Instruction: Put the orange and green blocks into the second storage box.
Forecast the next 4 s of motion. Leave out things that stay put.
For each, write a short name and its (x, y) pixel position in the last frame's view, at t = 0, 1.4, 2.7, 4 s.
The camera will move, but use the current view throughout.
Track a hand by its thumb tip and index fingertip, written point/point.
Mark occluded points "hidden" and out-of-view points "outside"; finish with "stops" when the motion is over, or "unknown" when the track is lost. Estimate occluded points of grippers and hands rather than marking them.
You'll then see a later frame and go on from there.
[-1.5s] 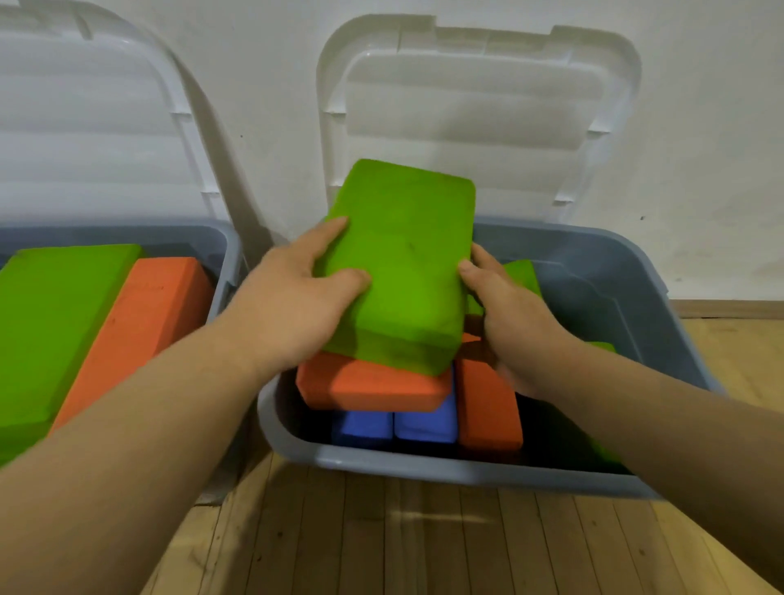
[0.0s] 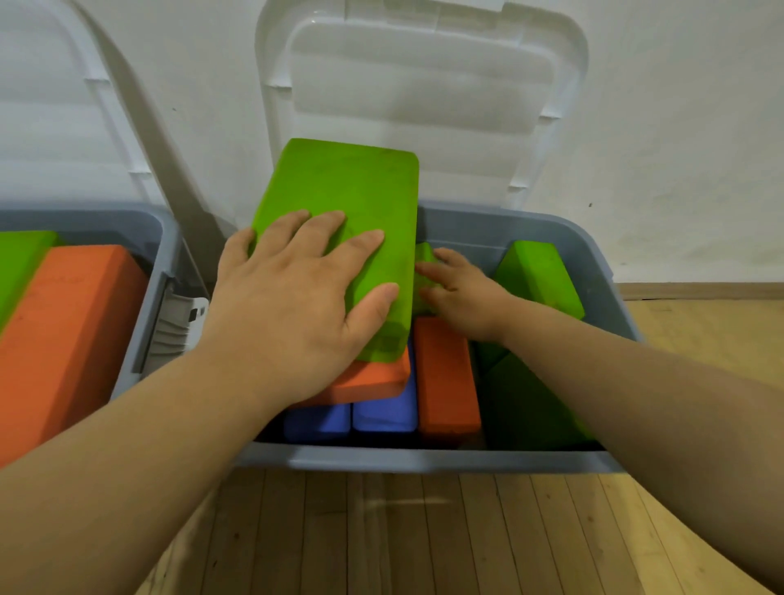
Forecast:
orange foam block: (446, 378) (451, 380) (553, 349) (509, 400)
green foam block: (424, 270) (478, 302) (478, 302) (462, 285)
right hand: (424, 289)/(410, 268) (423, 364)/(464, 312) (539, 253)/(537, 226) (457, 289)/(481, 256)

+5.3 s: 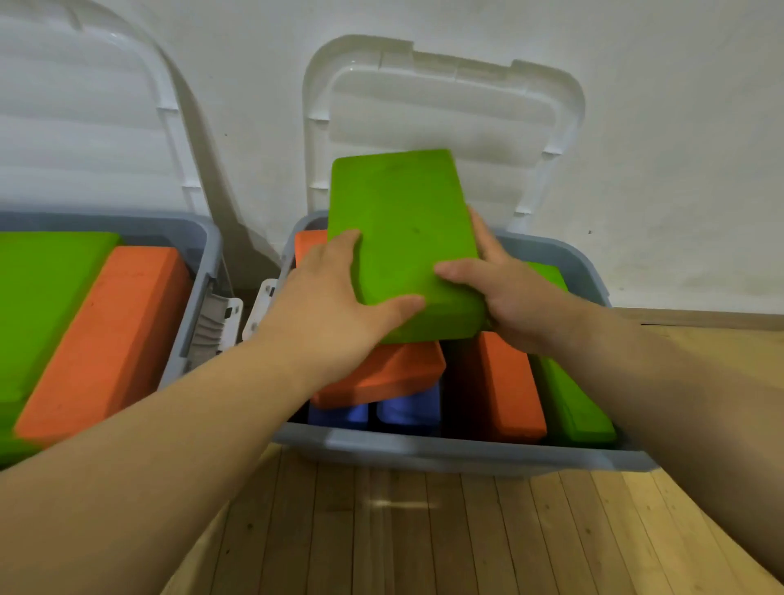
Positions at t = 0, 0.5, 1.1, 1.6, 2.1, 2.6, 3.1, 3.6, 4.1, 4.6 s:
green foam block: (402, 243) (476, 298) (478, 296) (460, 291) (460, 380) stops
orange foam block: (382, 366) (364, 305) (364, 307) (365, 307) (364, 307) (367, 305) (453, 255) (496, 229) (503, 219) (490, 245)
left hand: (423, 296)/(355, 222) (405, 362)/(375, 284) (398, 363)/(370, 287) (401, 363)/(373, 288) (393, 365)/(369, 291) (396, 387)/(365, 281) (457, 340)/(444, 247) (485, 321)/(464, 220) (497, 299)/(473, 214) (488, 307)/(466, 241)
right hand: (430, 277)/(441, 214) (483, 287)/(512, 245) (474, 264)/(489, 244) (455, 265)/(466, 239) (434, 314)/(431, 291) (412, 341)/(400, 300) (488, 235)/(488, 207) (526, 202)/(546, 154) (541, 185)/(552, 151) (519, 207)/(543, 171)

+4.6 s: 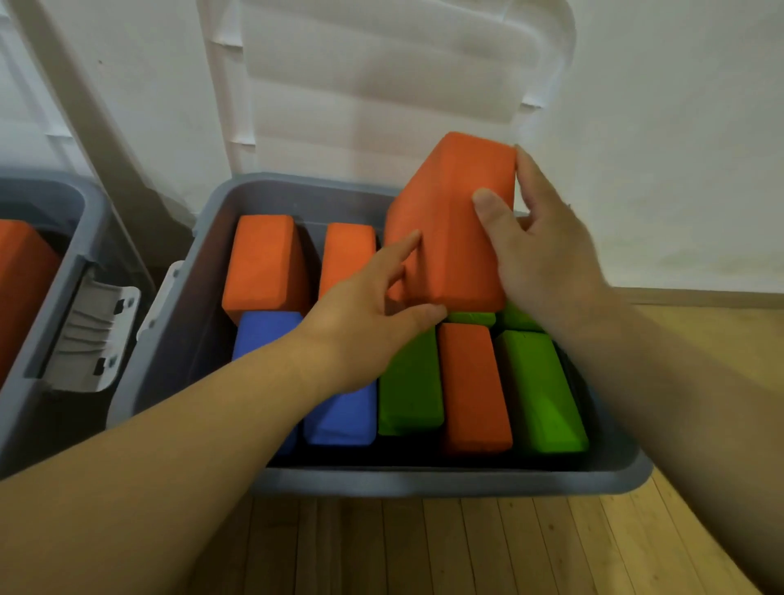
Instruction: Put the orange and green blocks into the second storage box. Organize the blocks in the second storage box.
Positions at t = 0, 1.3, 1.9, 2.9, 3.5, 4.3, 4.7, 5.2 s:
orange foam block: (451, 223) (431, 253) (394, 261) (403, 269) stops
left hand: (446, 305)/(421, 217) (462, 238)/(441, 172) (442, 313)/(407, 255) (385, 331)/(351, 256) (350, 333)/(333, 274) outside unknown
right hand: (488, 173)/(521, 125) (502, 220)/(513, 196) (471, 294)/(496, 258) (432, 309)/(442, 266) (371, 311)/(391, 259) outside/(51, 178) outside outside

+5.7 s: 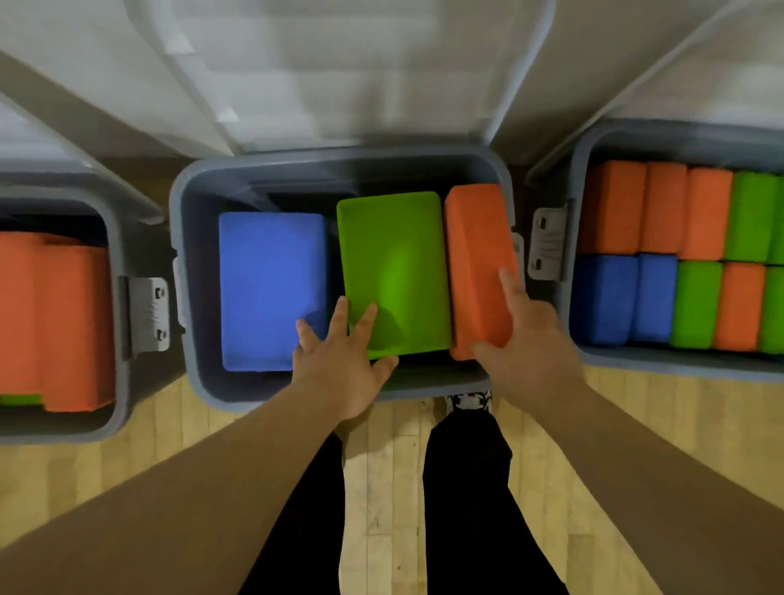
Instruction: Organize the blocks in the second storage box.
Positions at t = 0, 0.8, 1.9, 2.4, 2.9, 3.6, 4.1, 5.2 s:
orange foam block: (480, 267) (382, 203) (283, 234) (293, 214) (320, 206) (320, 210) (318, 208) (256, 247)
green foam block: (394, 274) (394, 274) (394, 274) (394, 274) (394, 274) (394, 274) (394, 274) (421, 219)
green foam block: hidden hidden (438, 238) (443, 268) (440, 278) (449, 273) (444, 318) (447, 321)
left hand: (396, 354)/(371, 301) (383, 279)/(321, 198) (337, 297)/(283, 188) (352, 270)/(301, 165) (377, 261)/(328, 164) (381, 271)/(331, 173) (381, 273)/(331, 176) (323, 300)/(258, 216)
right hand: (471, 337)/(514, 261) (418, 309)/(455, 219) (391, 297)/(400, 242) (417, 252)/(426, 225) (432, 243)/(427, 207) (435, 269)/(461, 233) (454, 367)/(451, 323) (422, 261)/(471, 217)

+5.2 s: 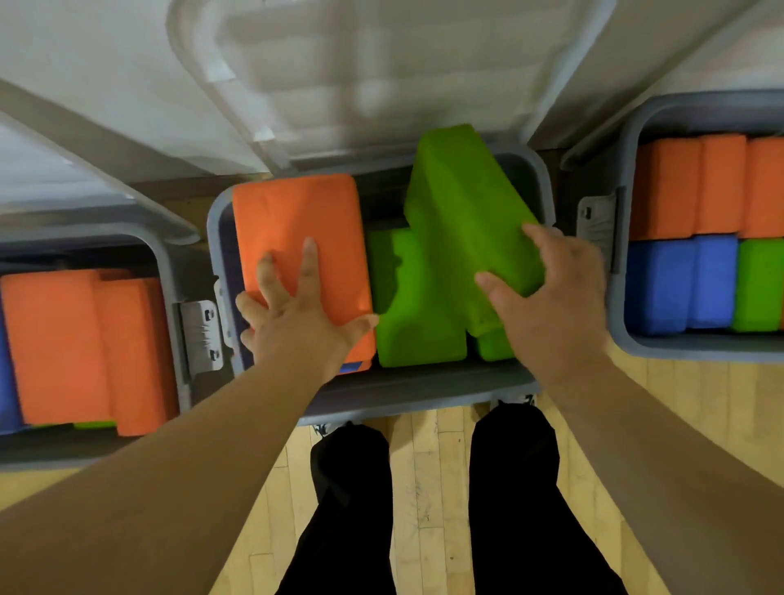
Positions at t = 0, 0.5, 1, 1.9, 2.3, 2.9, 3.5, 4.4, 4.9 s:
orange foam block: (304, 267) (304, 268) (304, 269) (309, 272) (309, 273) (304, 265) (311, 244) (304, 245) (281, 265)
green foam block: (472, 227) (520, 214) (539, 221) (480, 196) (473, 200) (465, 217) (451, 292) (444, 456) (444, 456)
green foam block: (414, 301) (414, 301) (414, 301) (414, 301) (414, 301) (414, 301) (414, 301) (420, 319) (414, 324)
left hand: (378, 317)/(307, 239) (377, 314)/(306, 234) (373, 317)/(299, 245) (378, 311)/(305, 237) (379, 311)/(307, 237) (377, 309)/(307, 236) (375, 300)/(310, 234) (361, 319)/(296, 250) (334, 338)/(262, 272)
right hand: (481, 274)/(528, 223) (517, 259)/(583, 186) (532, 209)/(601, 126) (477, 256)/(486, 226) (472, 256)/(478, 232) (466, 253)/(473, 233) (455, 241)/(459, 218) (432, 286)/(431, 236) (429, 286)/(433, 226)

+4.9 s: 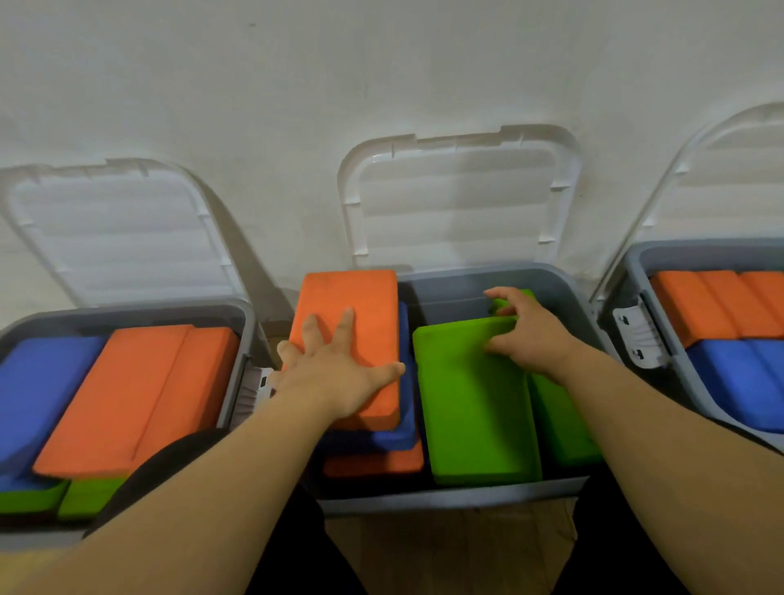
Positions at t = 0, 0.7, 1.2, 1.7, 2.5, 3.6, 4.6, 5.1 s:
orange foam block: (348, 347) (345, 343) (346, 344) (352, 387) stops
green foam block: (475, 400) (491, 287) (495, 219) (351, 267) (330, 300) (341, 288) (341, 305) (302, 311)
orange foam block: hidden (482, 425) (482, 425) (482, 425) (469, 409) (486, 404) (419, 106) (368, 221)
left hand: (401, 363)/(346, 306) (391, 335)/(345, 292) (402, 332)/(330, 264) (328, 302)/(286, 256) (342, 314)/(316, 275) (355, 299)/(327, 268) (365, 315)/(308, 270) (330, 313)/(257, 221)
right hand: (488, 347)/(486, 295) (527, 236)/(572, 198) (578, 201)/(605, 200) (421, 293)/(448, 244) (450, 426)/(459, 363) (473, 394)/(440, 332) (475, 176)/(576, 1) (441, 223)/(467, 220)

